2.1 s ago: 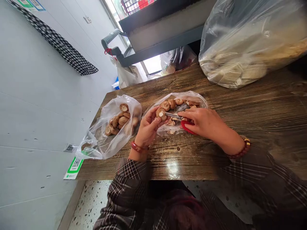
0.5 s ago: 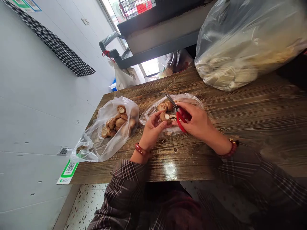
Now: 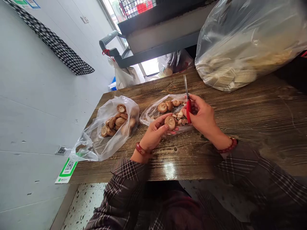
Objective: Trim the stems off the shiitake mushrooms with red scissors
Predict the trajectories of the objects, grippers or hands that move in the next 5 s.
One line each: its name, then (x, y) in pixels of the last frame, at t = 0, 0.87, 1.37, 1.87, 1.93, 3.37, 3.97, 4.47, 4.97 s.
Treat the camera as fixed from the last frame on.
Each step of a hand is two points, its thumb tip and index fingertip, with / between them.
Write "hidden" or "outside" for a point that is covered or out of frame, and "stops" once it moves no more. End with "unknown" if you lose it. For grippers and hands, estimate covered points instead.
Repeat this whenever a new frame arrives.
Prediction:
red-handled scissors: (188, 102) (191, 101) (191, 100) (188, 101) (189, 101) (177, 121) (178, 123) (178, 119) (178, 120)
small shiitake mushroom: (170, 123) (111, 120) hidden hidden hidden hidden hidden hidden hidden
large shiitake mushroom: (162, 107) (162, 107) (162, 107) (163, 106) (163, 106) (157, 113) (157, 114) (152, 115) (156, 115)
left hand: (170, 126)/(174, 115) (115, 122)/(112, 113) (158, 115)/(159, 111) (164, 110)/(164, 103) (163, 111)/(162, 103) (161, 120)/(157, 108) (163, 119)/(156, 109) (147, 112)/(152, 110) (155, 117)/(156, 109)
right hand: (182, 110)/(183, 96) (182, 108)/(186, 93) (183, 107)/(187, 92) (182, 108)/(185, 94) (181, 108)/(185, 93) (178, 125)/(173, 118) (179, 125)/(175, 120) (180, 122)/(175, 115) (180, 121)/(174, 115)

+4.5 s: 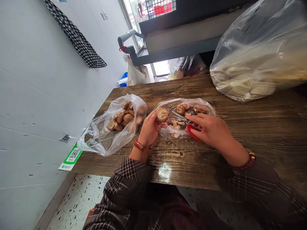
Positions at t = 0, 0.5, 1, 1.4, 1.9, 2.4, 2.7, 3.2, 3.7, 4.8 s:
large shiitake mushroom: (162, 115) (166, 116) (168, 118) (168, 118) (164, 115) (167, 114) (168, 116) (163, 115) (164, 121) (166, 121)
left hand: (159, 111)/(162, 110) (166, 117)/(167, 110) (168, 120)/(170, 111) (168, 119)/(171, 113) (166, 119)/(162, 110) (172, 123)/(165, 109) (174, 125)/(167, 110) (161, 114)/(163, 110) (161, 112)/(167, 117) (164, 114)/(169, 114)
right hand: (190, 126)/(185, 118) (190, 125)/(184, 118) (190, 128)/(183, 120) (189, 129)/(183, 122) (187, 129)/(181, 119) (186, 130)/(182, 122) (188, 129)/(183, 124) (192, 122)/(187, 115) (189, 128)/(182, 121) (189, 130)/(182, 123)

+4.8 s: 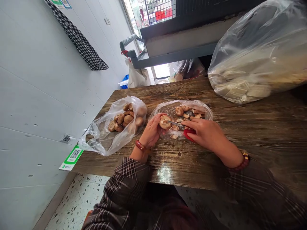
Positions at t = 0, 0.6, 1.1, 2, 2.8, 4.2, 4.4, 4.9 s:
red-handled scissors: (184, 127) (187, 115) (183, 120) (187, 120) (190, 118) (188, 120) stops
large shiitake mushroom: (165, 122) (171, 125) (176, 126) (179, 129) (181, 128) (178, 125) stops
left hand: (163, 116)/(168, 116) (167, 119)/(174, 117) (178, 132)/(182, 118) (184, 134)/(186, 124) (186, 137)/(185, 121) (182, 132)/(181, 118) (178, 131)/(185, 124) (182, 131)/(179, 119)
right hand: (187, 131)/(181, 124) (184, 125)/(184, 112) (181, 130)/(178, 116) (180, 125)/(182, 116) (181, 124)/(184, 117) (179, 127)/(183, 118) (180, 125)/(182, 122) (184, 127)/(184, 114)

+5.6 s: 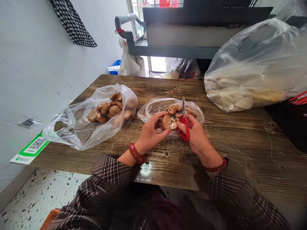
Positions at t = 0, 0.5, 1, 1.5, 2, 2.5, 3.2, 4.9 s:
red-handled scissors: (184, 119) (185, 117) (177, 123) (174, 128) (171, 129) (172, 130) (170, 130) (183, 120)
large shiitake mushroom: (167, 122) (164, 119) (156, 114) (158, 113) (157, 113) (157, 113) (157, 114) (152, 112)
left hand: (171, 130)/(170, 115) (169, 125)/(167, 114) (160, 121)/(157, 105) (161, 121)/(158, 104) (162, 121)/(156, 104) (162, 120)/(157, 105) (163, 122)/(156, 107) (152, 112)/(151, 103)
right hand: (174, 122)/(178, 118) (175, 122)/(177, 114) (176, 128)/(173, 117) (175, 132)/(169, 123) (169, 134)/(166, 125) (170, 133)/(166, 129) (166, 135)/(165, 129) (175, 123)/(177, 116)

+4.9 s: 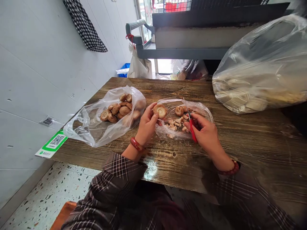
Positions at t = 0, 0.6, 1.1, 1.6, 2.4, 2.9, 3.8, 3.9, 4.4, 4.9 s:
red-handled scissors: (190, 121) (192, 119) (201, 116) (203, 115) (203, 113) (195, 118) (182, 126) stops
large shiitake mushroom: (160, 112) (116, 108) hidden hidden hidden hidden hidden hidden hidden hidden
brown shiitake mushroom: (179, 111) (179, 111) (179, 111) (179, 111) (179, 109) (169, 116) (165, 113) (166, 113) stops
left hand: (161, 112)/(159, 103) (117, 109)/(118, 104) (137, 120)/(142, 116) (162, 140)/(162, 142) (181, 114)/(180, 108) (175, 116)/(169, 112) (166, 118)/(165, 108) (166, 119)/(166, 108) (169, 121)/(168, 108) (166, 119)/(166, 110)
right hand: (183, 123)/(185, 116) (187, 122)/(188, 114) (196, 116)/(193, 110) (196, 114)/(193, 110) (198, 113)/(194, 108) (188, 120)/(188, 111) (183, 130)/(180, 121) (183, 131)/(180, 121) (185, 132)/(180, 122) (183, 132)/(180, 125)

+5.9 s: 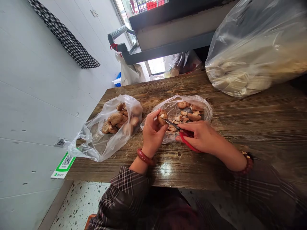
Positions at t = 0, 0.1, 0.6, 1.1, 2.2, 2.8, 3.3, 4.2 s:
red-handled scissors: (179, 130) (180, 131) (184, 125) (184, 127) (187, 121) (187, 120) (185, 126) (184, 129)
brown shiitake mushroom: (162, 118) (163, 119) (160, 115) (163, 121) (164, 123) (163, 121) (164, 125) (164, 124)
left hand: (170, 125)/(162, 111) (169, 125)/(162, 111) (159, 120)/(158, 111) (160, 118)/(163, 117) (161, 117)/(165, 116) (163, 122)/(165, 114) (160, 118)/(165, 115) (160, 118)/(165, 116)
right hand: (177, 137)/(178, 136) (177, 137)/(179, 138) (186, 128)/(180, 120) (187, 131)/(181, 123) (185, 125)/(181, 116) (186, 124)/(182, 116) (187, 129)/(179, 120) (185, 132)/(181, 129)

